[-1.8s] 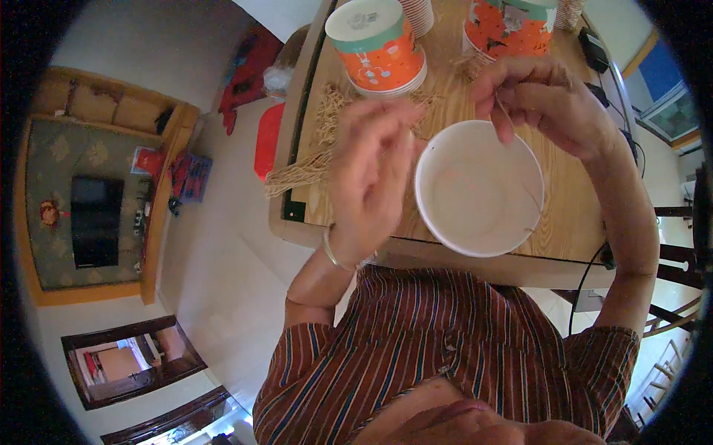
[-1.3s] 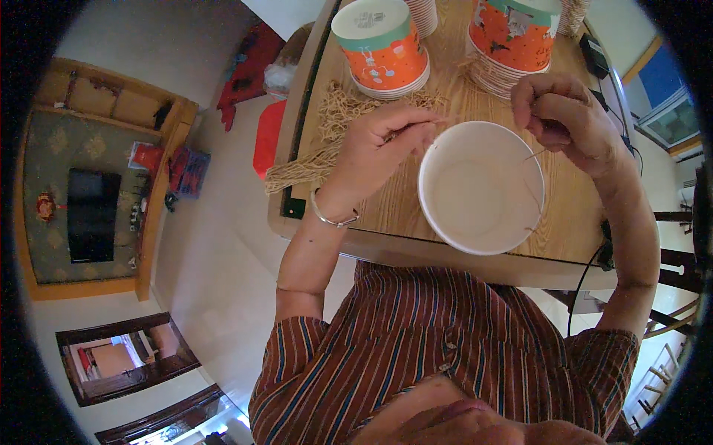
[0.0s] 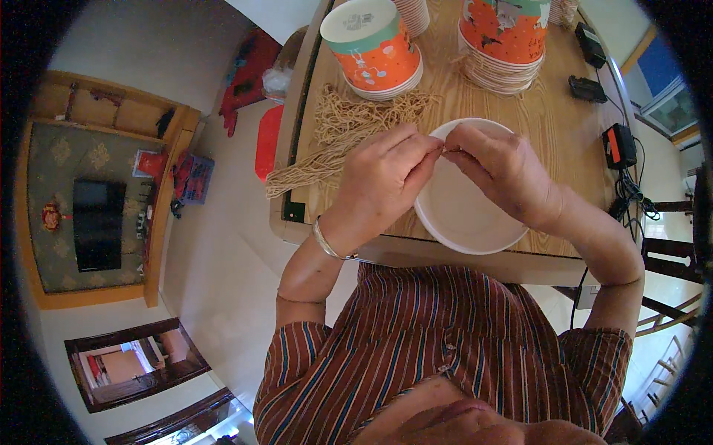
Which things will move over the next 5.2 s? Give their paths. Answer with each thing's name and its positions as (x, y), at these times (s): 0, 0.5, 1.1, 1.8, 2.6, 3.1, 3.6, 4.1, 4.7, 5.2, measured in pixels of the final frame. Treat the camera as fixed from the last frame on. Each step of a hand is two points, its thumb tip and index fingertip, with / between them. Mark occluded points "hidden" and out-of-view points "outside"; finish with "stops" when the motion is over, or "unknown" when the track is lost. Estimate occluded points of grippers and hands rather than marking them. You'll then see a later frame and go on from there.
white-lined paper bucket: (477, 187) (477, 187) (477, 187) (477, 187) (477, 187) (473, 187) (483, 199) stops
piece of tan twine: (444, 150) (478, 189) (473, 194) (465, 184) (442, 162) (467, 197) (463, 205) stops
left hand: (431, 159)/(432, 148) (399, 134)/(404, 129) (430, 147)/(429, 173) (423, 159)/(427, 157) (429, 165)/(431, 158) (417, 155)/(411, 148) (421, 181)/(412, 190) (419, 175)/(419, 168) (424, 174)/(430, 159) (423, 176)/(429, 163)
right hand: (454, 158)/(456, 142) (462, 154)/(467, 155) (456, 171)/(464, 169) (458, 158)/(449, 125) (452, 169)/(461, 167) (454, 170)/(457, 175) (453, 184)/(453, 187) (453, 189)/(454, 193) (449, 183)/(446, 189) (448, 184)/(447, 192)

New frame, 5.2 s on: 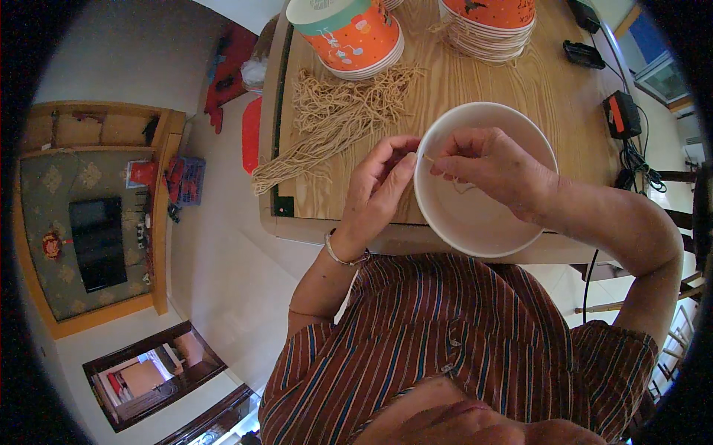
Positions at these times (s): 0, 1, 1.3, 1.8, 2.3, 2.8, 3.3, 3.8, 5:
white-lined paper bucket: (487, 180) (485, 179) (486, 180) (487, 183) (488, 185) (486, 187) (494, 171) (503, 169) (501, 167)
piece of tan twine: (460, 190) (459, 189) (460, 189) (457, 190) (407, 160) (440, 148) (448, 149) (449, 161) (449, 175)
left hand: (413, 159)/(418, 143) (413, 159)/(418, 143) (411, 159)/(418, 146) (411, 168)/(414, 158) (379, 157)/(382, 150) (428, 145)/(430, 136) (442, 140)/(447, 132) (438, 146)/(447, 129) (442, 185)/(442, 179)
right hand: (441, 165)/(441, 173) (439, 167)/(435, 172) (435, 164)/(431, 169) (432, 164)/(429, 171) (438, 179)/(433, 180) (436, 181)/(433, 179) (457, 195)/(441, 169) (448, 174)/(454, 175) (439, 161)/(456, 182)

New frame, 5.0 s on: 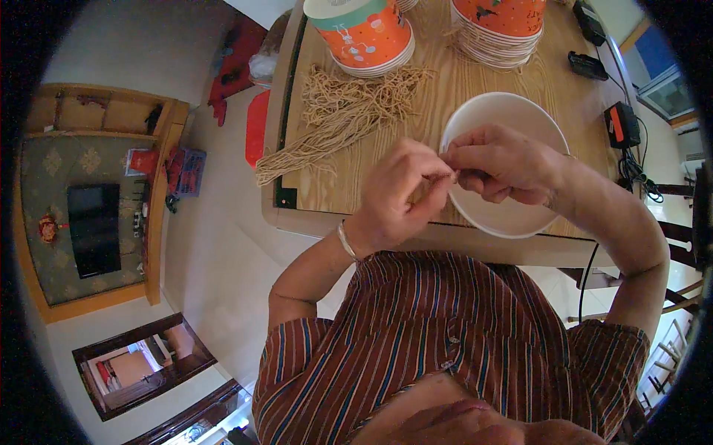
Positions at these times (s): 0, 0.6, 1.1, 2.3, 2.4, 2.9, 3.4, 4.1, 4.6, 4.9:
piece of tan twine: (455, 171) (441, 164) stops
left hand: (447, 182)/(448, 175) (427, 161)/(423, 156) (435, 158)/(432, 153) (431, 162)/(429, 158) (429, 163)/(429, 158) (431, 160)/(434, 159) (430, 162)/(435, 155) (430, 167)/(429, 160) (429, 162)/(433, 160) (426, 157)/(432, 156)
right hand: (445, 158)/(461, 179) (450, 167)/(450, 163) (454, 164)/(455, 154) (448, 165)/(453, 162) (447, 165)/(452, 162) (445, 166)/(446, 158) (446, 170)/(444, 167) (448, 172)/(448, 169) (445, 168)/(447, 162) (449, 169)/(453, 160)

